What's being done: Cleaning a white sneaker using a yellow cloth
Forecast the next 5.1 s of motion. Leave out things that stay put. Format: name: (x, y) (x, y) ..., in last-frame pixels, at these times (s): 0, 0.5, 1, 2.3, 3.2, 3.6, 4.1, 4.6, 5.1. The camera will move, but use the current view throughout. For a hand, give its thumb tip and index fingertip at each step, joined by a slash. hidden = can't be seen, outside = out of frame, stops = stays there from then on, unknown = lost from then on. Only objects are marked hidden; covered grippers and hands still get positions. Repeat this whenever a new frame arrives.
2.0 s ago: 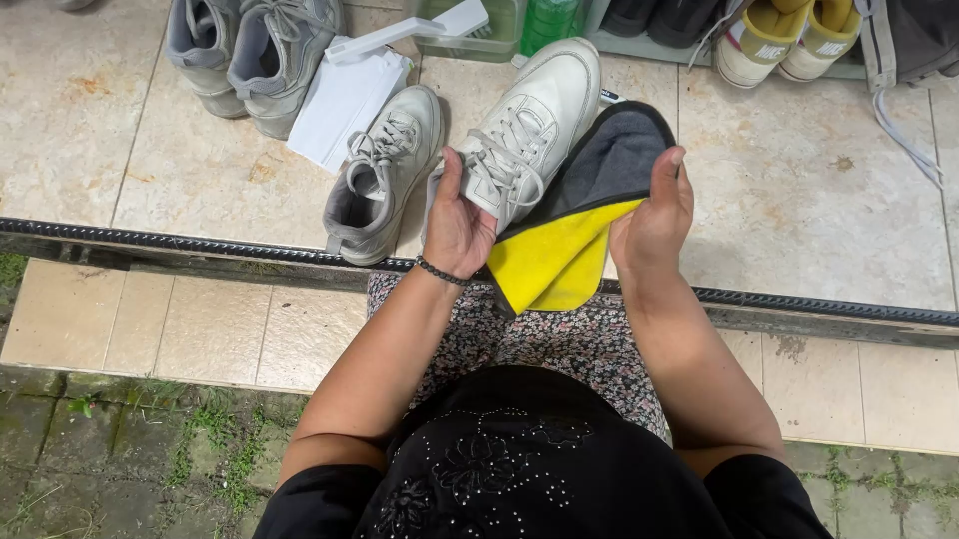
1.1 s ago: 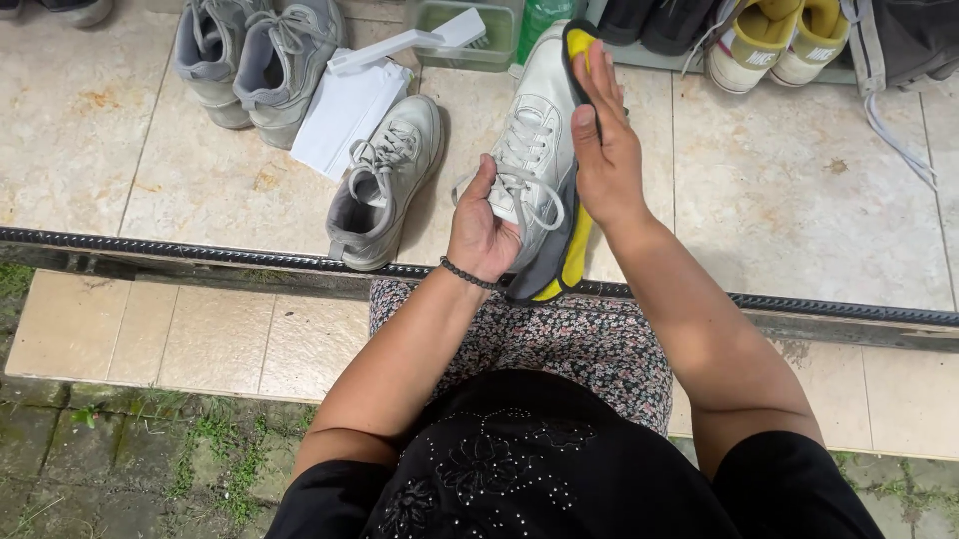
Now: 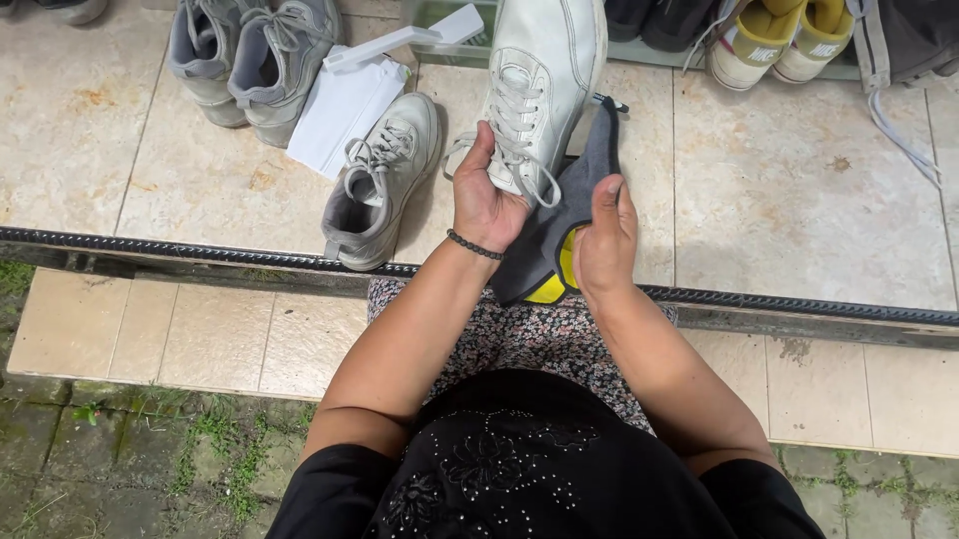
white sneaker: (536, 90) (535, 160) (527, 189) (512, 260) (508, 225) (512, 256) (512, 252) (512, 248) (513, 232)
yellow and grey cloth: (569, 217) (713, 208) (632, 211) (535, 206) (616, 135) (496, 191) (506, 184) (514, 181) (573, 172)
left hand: (483, 119)/(514, 108) (521, 164)/(514, 170) (528, 229)/(526, 219) (488, 190)/(507, 197) (478, 158)/(484, 191) (492, 163)/(498, 196) (484, 164)/(495, 187) (486, 162)/(504, 177) (524, 189)/(502, 181)
right hand: (620, 186)/(594, 159) (872, 194)/(818, 154) (546, 214)/(557, 173) (505, 231)/(516, 151) (618, 153)/(591, 135) (506, 197)/(507, 162) (506, 186)/(506, 161) (511, 197)/(512, 162) (571, 148)/(568, 147)

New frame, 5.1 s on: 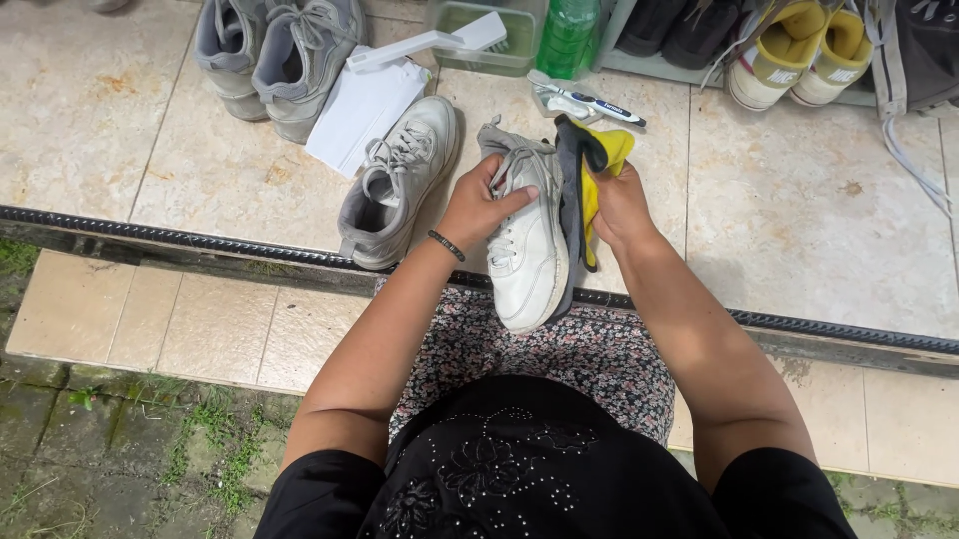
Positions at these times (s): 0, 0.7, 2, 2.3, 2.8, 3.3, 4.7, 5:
white sneaker: (526, 237) (524, 240) (529, 245) (519, 266) (531, 244) (534, 241) (532, 236) (527, 230)
yellow and grey cloth: (587, 180) (538, 142) (516, 157) (512, 190) (522, 164) (520, 156) (528, 162) (534, 160)
left hand: (540, 194)/(518, 185) (508, 160)/(520, 177) (510, 151)/(520, 166) (511, 153)/(519, 168) (510, 156)/(518, 173) (514, 153)/(518, 171) (556, 202)/(511, 155) (551, 203)/(511, 157)
right hand: (586, 156)/(584, 154) (537, 160)/(534, 139) (529, 140)/(527, 110) (520, 214)/(527, 156) (545, 166)/(532, 119) (531, 148)/(529, 127) (530, 144)/(529, 156) (516, 127)/(515, 134)

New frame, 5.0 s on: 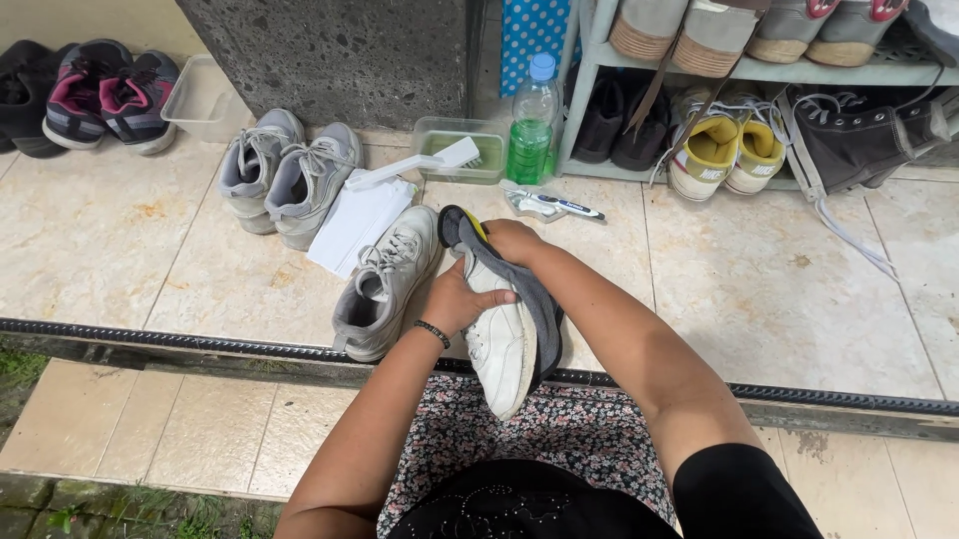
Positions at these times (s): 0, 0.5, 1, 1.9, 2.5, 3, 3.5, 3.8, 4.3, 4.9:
white sneaker: (499, 326) (507, 336) (506, 338) (514, 336) (515, 353) (520, 345) (519, 369) (523, 357) (519, 375) (520, 359)
yellow and grey cloth: (502, 266) (501, 267) (502, 266) (507, 258) (501, 275) (520, 268) (504, 297) (517, 280) (500, 303) (509, 282)
left hand: (516, 301)/(480, 265) (530, 302)/(489, 269) (527, 307)/(491, 273) (530, 308)/(489, 271) (522, 308)/(495, 279) (520, 307)/(502, 277) (521, 315)/(504, 282) (529, 322)/(508, 282) (521, 326)/(505, 300) (525, 321)/(501, 281)
right hand: (484, 240)/(485, 246) (489, 247)/(492, 254) (499, 233)/(497, 243) (506, 223)/(503, 236) (520, 270)/(500, 258) (523, 256)/(512, 243) (519, 298)/(509, 270) (513, 262)/(508, 243) (524, 310)/(507, 290) (509, 255)/(499, 250)

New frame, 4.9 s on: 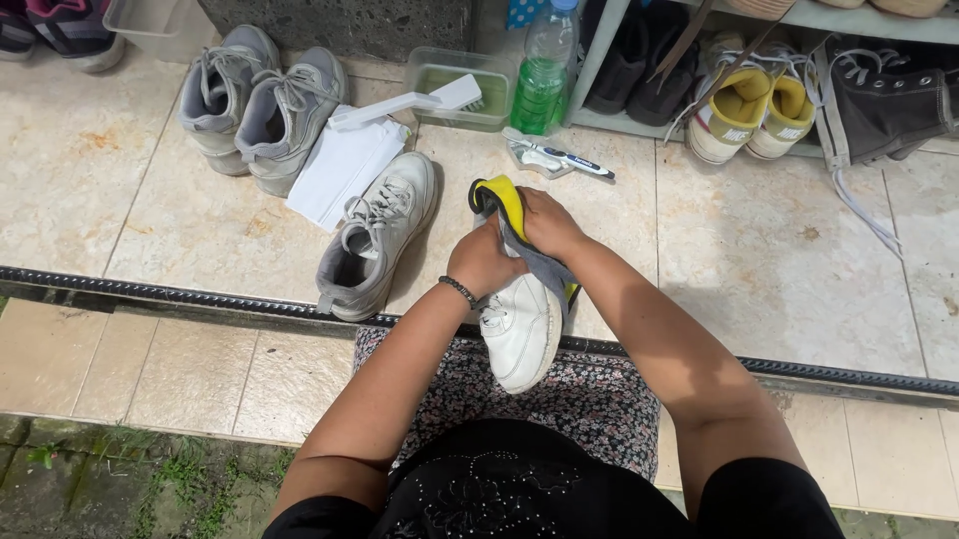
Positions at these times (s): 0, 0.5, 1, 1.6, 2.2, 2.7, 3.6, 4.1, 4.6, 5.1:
yellow and grey cloth: (512, 225) (507, 221) (520, 219) (526, 214) (534, 221) (519, 225) (513, 216) (528, 228) (511, 224) (525, 231)
left hand: (528, 268)/(504, 223) (529, 265)/(503, 229) (535, 263)/(505, 214) (538, 259)/(508, 223) (544, 267)/(518, 219) (538, 268)/(515, 234) (539, 270)/(517, 237) (533, 267)/(510, 232) (528, 267)/(511, 237) (532, 261)/(508, 227)
right hand: (515, 196)/(504, 188) (526, 221)/(513, 184) (518, 188)/(517, 181) (519, 188)/(520, 193) (530, 196)/(521, 199) (536, 222)/(523, 203) (530, 221)/(515, 191) (516, 198)/(523, 205) (520, 212)/(510, 195) (533, 206)/(510, 181)

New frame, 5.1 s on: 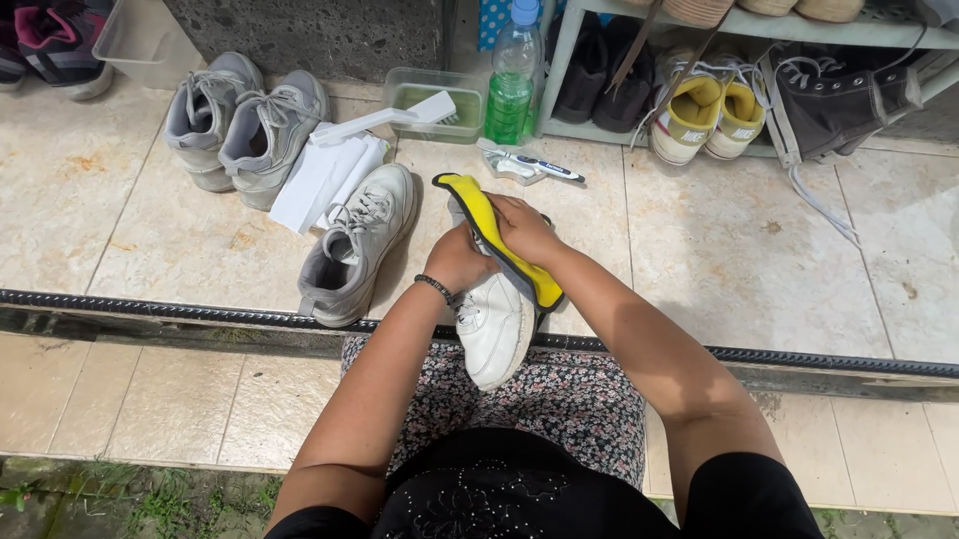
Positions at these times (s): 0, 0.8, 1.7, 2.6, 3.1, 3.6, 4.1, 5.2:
white sneaker: (493, 307) (491, 308) (492, 302) (457, 213) (464, 213) (472, 212) (482, 212) (449, 213)
yellow and grey cloth: (498, 240) (493, 239) (505, 228) (516, 238) (513, 239) (494, 251) (527, 232) (455, 262)
left hand: (505, 266)/(482, 237) (502, 264)/(480, 234) (505, 254)/(479, 218) (537, 251)/(537, 221) (529, 255)/(525, 218) (520, 256)/(510, 214) (497, 241)/(487, 206) (442, 222)/(458, 234)
right hand: (504, 215)/(482, 194) (483, 236)/(479, 196) (502, 196)/(499, 194) (513, 219)/(520, 186) (525, 213)/(525, 198) (499, 223)/(496, 198) (545, 186)/(533, 179) (475, 254)/(472, 218)

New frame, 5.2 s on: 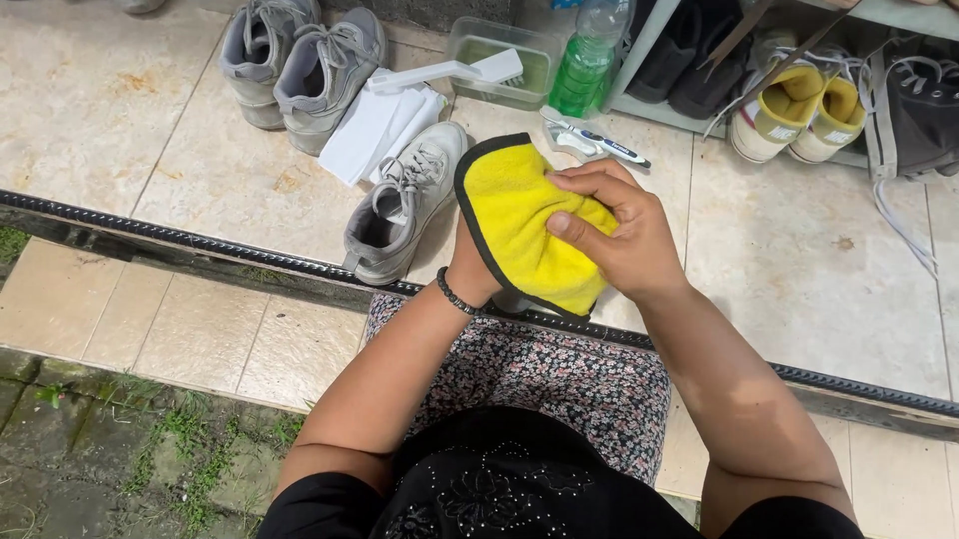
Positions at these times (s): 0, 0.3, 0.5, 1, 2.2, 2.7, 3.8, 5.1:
white sneaker: (533, 170) (524, 169) (529, 170) (534, 225) (542, 194) (541, 182) (522, 229) (540, 237)
yellow and grey cloth: (527, 225) (575, 234) (559, 253) (612, 236) (552, 239) (553, 241) (535, 246) (578, 238)
left hand: (525, 179)/(537, 194) (511, 171)/(528, 206) (521, 175)/(532, 211) (537, 188)/(523, 198) (553, 181)/(552, 197) (555, 170)/(552, 193) (548, 173)/(537, 193) (530, 165)/(528, 197)
right hand: (551, 219)/(553, 179) (611, 175)/(601, 170) (556, 227)/(557, 199) (722, 188)/(708, 161) (557, 227)/(547, 213) (558, 232)/(551, 211) (549, 219)/(539, 200) (589, 208)/(582, 207)

